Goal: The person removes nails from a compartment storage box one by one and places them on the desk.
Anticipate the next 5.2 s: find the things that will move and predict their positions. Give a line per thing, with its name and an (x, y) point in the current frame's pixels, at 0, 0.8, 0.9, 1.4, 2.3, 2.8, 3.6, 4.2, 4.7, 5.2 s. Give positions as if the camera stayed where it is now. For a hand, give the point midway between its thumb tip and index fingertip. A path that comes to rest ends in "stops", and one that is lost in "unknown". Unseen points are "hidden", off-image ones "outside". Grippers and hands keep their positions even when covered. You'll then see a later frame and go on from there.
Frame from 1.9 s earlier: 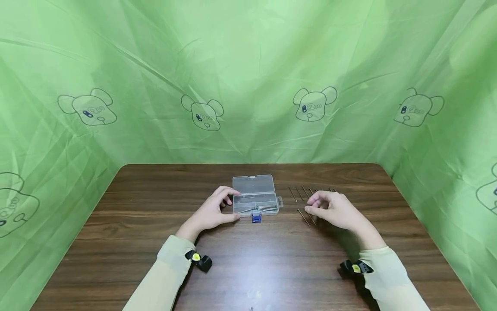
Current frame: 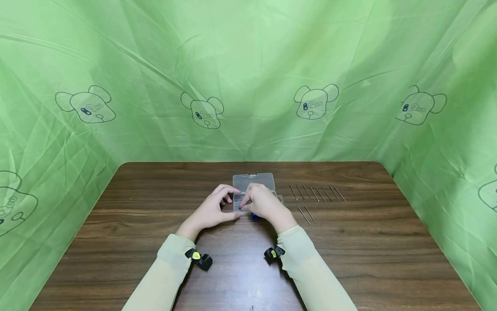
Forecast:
thin metal nail: hidden hidden hidden (244, 194) (249, 193) (254, 183) (288, 189) (314, 196) (315, 203) (317, 210)
right hand: (240, 210) (239, 208) (238, 204) (239, 195) (246, 189) (252, 184) (289, 192) (315, 198) (315, 207) (317, 213)

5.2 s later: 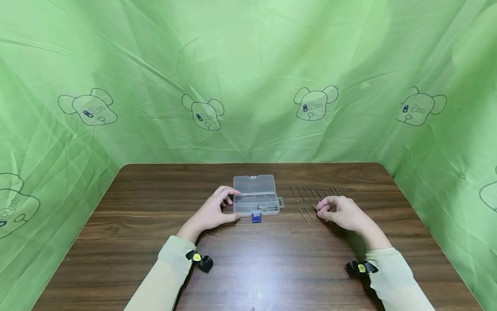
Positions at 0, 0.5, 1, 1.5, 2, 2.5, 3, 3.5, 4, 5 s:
right hand: (317, 214) (317, 214) (317, 213) (317, 214) (316, 215) (315, 215) (315, 214) (317, 211) (308, 205) (267, 203)

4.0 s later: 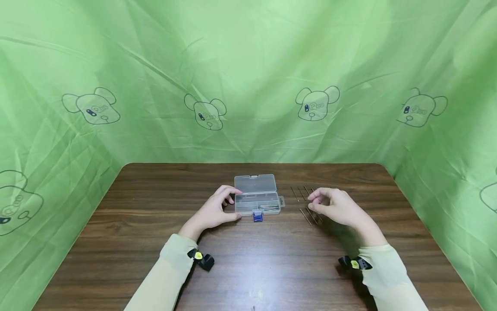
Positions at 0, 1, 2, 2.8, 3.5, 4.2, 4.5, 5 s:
right hand: (309, 204) (268, 203) (263, 209) stops

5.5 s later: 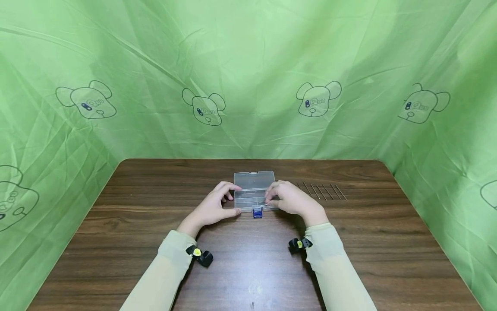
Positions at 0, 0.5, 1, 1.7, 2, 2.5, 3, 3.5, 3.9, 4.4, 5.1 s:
thin metal nail: hidden (267, 202) (267, 197) (270, 190) (286, 185) (318, 192) (322, 202) (323, 207) stops
right hand: (266, 206) (266, 203) (268, 198) (272, 191) (288, 187) (318, 194) (324, 206) (324, 210) stops

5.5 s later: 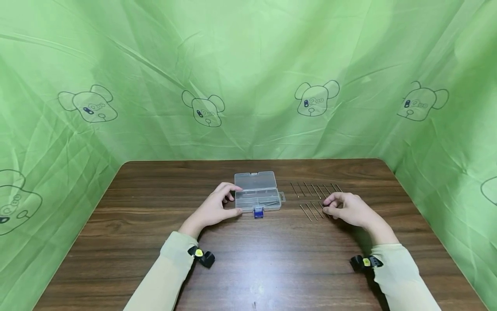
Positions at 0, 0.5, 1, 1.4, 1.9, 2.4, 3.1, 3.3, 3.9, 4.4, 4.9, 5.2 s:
right hand: (324, 209) (309, 200) (274, 194) (268, 203) (268, 207) (269, 208) (270, 209) (270, 209) (270, 209) (270, 209) (270, 207) (271, 203)

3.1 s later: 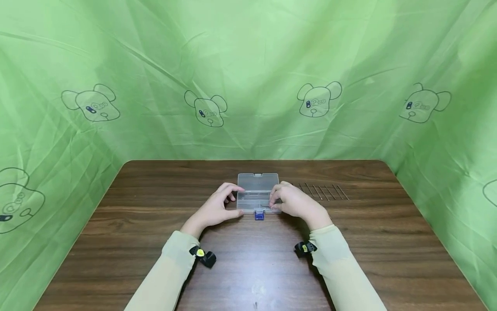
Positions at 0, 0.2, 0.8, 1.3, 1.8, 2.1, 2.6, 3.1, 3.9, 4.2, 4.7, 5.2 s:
thin metal nail: hidden hidden hidden hidden (270, 204) (271, 201) (276, 190) (294, 188) (334, 200) (333, 202) (332, 207) (333, 209)
right hand: (271, 210) (272, 209) (271, 209) (271, 209) (271, 207) (272, 203) (279, 193) (296, 190) (336, 203) (335, 207) (335, 210) (334, 212)

